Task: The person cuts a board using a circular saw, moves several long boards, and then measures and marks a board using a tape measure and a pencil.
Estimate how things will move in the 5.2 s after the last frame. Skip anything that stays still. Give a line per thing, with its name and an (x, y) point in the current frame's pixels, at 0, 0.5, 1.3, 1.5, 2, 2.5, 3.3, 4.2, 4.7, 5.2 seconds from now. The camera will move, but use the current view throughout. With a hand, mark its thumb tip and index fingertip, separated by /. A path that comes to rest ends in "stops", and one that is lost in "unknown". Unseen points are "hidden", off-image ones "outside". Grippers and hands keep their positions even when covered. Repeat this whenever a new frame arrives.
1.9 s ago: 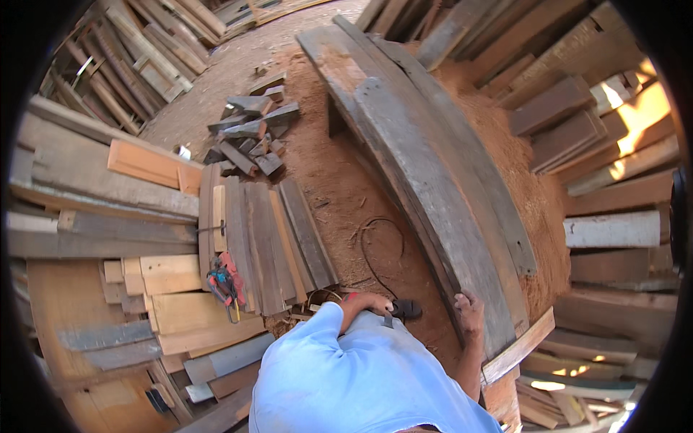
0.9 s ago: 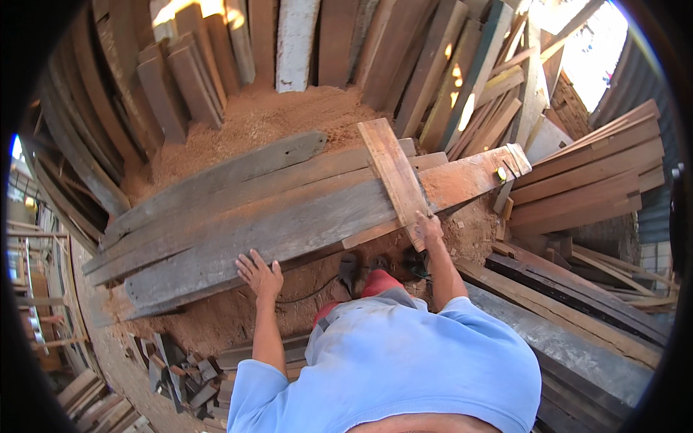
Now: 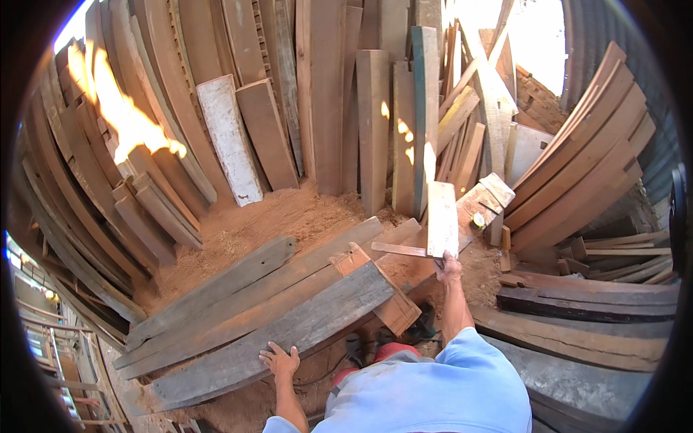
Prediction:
thick weathered gray plank: (276, 338) (276, 338) (276, 338) (276, 338) (242, 349) (250, 356) (256, 364) (188, 376) (123, 423) (75, 351)
short pale board with crosspiece (wooden square): (442, 220) (441, 235) (433, 236) stops
left hand: (295, 350)/(267, 344) (302, 345)/(274, 341) (304, 341)/(277, 336) (305, 341)/(276, 335) (264, 361)/(279, 364) (233, 374)/(243, 366) (226, 387)/(235, 374) outside unknown
right hand: (445, 251)/(442, 249) (436, 266)/(429, 268) (379, 265)/(390, 255) (354, 273)/(359, 258) (285, 320)/(289, 301) (282, 329)/(294, 316) (293, 345)/(306, 328) (247, 374)/(216, 331) (183, 412)/(145, 375) (155, 392)/(122, 340)

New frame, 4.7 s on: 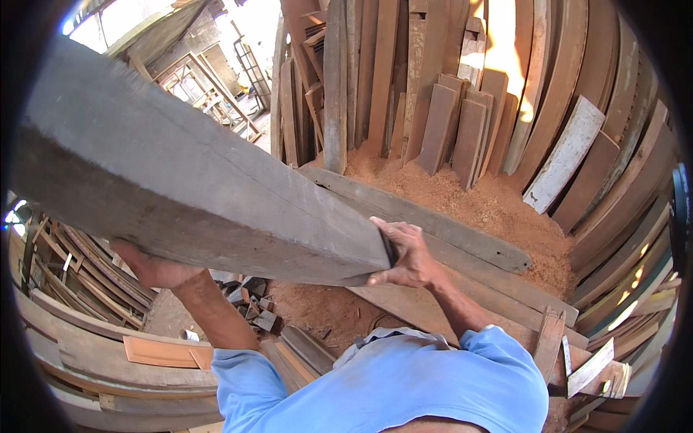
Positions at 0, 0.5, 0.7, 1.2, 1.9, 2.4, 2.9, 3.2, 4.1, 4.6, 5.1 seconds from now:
thick weathered gray plank: (244, 211) (298, 115) (380, 89) (551, 159) (570, 270) (565, 359) (505, 359) (475, 338) (459, 329) (509, 338) (509, 338)
left hand: (120, 245)/(116, 206) (213, 102)/(235, 76) (301, 59)/(323, 46) (565, 111)/(504, 59) (483, 243)/(489, 240) (493, 316)/(511, 301) (425, 314)/(429, 308) (412, 298)/(411, 293) (420, 263)/(413, 263) (534, 352)/(548, 329) (536, 361)/(548, 339)
right hand: (371, 291)/(376, 222) (399, 253)/(418, 179) (485, 194)/(514, 103) (656, 130)/(632, 95) unknown

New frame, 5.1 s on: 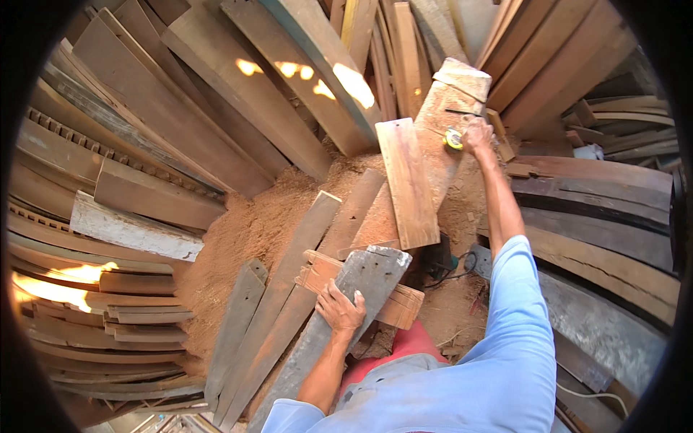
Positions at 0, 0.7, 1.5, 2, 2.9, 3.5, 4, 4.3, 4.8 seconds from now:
yellow tape measure: (455, 139) (453, 138) (420, 295) (310, 383) (287, 393) (272, 393) (285, 379) stops
black pencil: (460, 113) (462, 111) (410, 309) hidden hidden hidden hidden hidden hidden
left hand: (356, 294)/(330, 280) (358, 299)/(331, 283) (352, 284)/(331, 272) (316, 375)/(320, 369) (276, 412)/(271, 417) (296, 396)/(278, 400) stops
right hand: (465, 131)/(465, 121) (458, 125)/(468, 114) (450, 259)/(421, 262) (312, 387)/(319, 365) (297, 389)/(292, 376) (278, 392)/(272, 380) (294, 379)/(280, 364) (294, 383)/(281, 370) (293, 385)/(281, 372)

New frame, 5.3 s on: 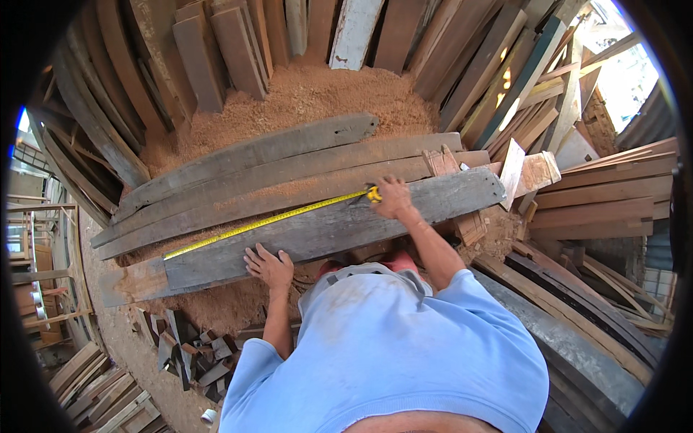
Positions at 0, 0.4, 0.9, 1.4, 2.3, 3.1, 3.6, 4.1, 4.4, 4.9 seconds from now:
yellow tape measure: (374, 194) (451, 176) (468, 179) (454, 182) (447, 171) (447, 171) (447, 171) (447, 171) (447, 171) (434, 187)
black pencil: hidden hidden hidden (460, 174) (443, 190) (441, 191) (440, 190) (440, 190) (442, 188) hidden
left hand: (281, 252)/(256, 243) (356, 205)/(350, 190) (376, 194)/(373, 194) (394, 190)/(390, 190) (396, 192)/(391, 191) (396, 191)/(392, 191) (396, 191)/(391, 191) (396, 191)/(392, 191) (396, 191)/(391, 190) (383, 193)/(369, 180)
right hand: (375, 206)/(380, 181) (450, 187)/(452, 166) (468, 190)/(470, 169) (454, 180)/(457, 164) (434, 190)/(433, 186) (433, 192)/(432, 188) (433, 190)/(432, 187) (432, 191)/(432, 189) (433, 189)/(431, 185) (434, 197)/(424, 176)

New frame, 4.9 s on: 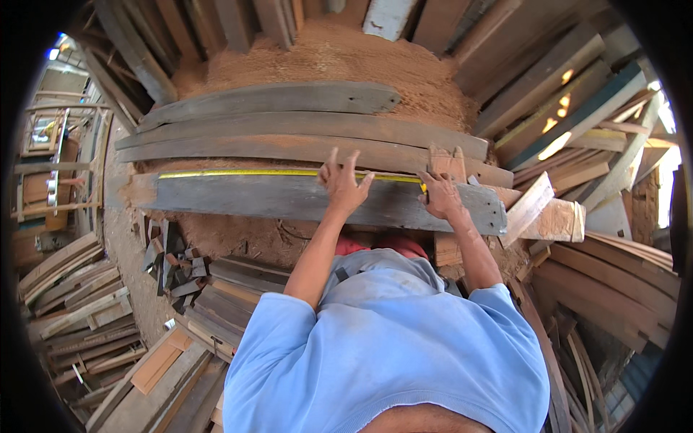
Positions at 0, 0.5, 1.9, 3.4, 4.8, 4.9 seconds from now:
yellow tape measure: (426, 188) (356, 183) (217, 180) (217, 180) (187, 191) (197, 191)
black pencil: hidden hidden (192, 188) (189, 186) (200, 196) (208, 195)
left hand: (364, 175)/(353, 157) (219, 203)/(201, 203) (180, 176)/(170, 177) (177, 179)/(170, 178) (190, 186)/(194, 187) (193, 186)/(197, 187)
right hand: (423, 199)/(420, 173) (357, 193)/(353, 171) (184, 187)/(190, 176) (183, 183)/(184, 180) (195, 200)/(194, 184) (203, 200)/(203, 184)

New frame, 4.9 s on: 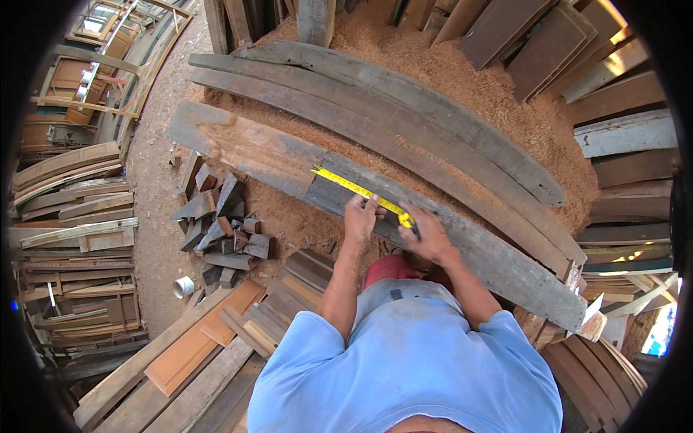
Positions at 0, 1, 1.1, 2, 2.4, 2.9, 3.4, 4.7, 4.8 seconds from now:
yellow tape measure: (406, 220) (476, 243) (477, 242) (476, 241) (518, 271) (566, 293) (561, 293) (546, 282) (546, 282)
black pencil: (415, 229) (483, 250) (482, 250) (481, 248) (517, 283) (546, 300) (545, 300) (552, 294) (551, 294)
left hand: (373, 194)/(376, 198) (418, 231)/(411, 200) (418, 230)/(411, 200) (415, 222)/(410, 199) (405, 208)/(394, 193) (405, 202)/(378, 179) (402, 199)/(371, 172) (380, 189)/(352, 161) (382, 190)/(353, 162)
right hand: (405, 232)/(404, 207) (475, 250)/(473, 234) (476, 249)/(473, 234) (471, 245)/(473, 230) (515, 278)/(521, 263) (550, 293)/(558, 279) (548, 288)/(553, 279) stops

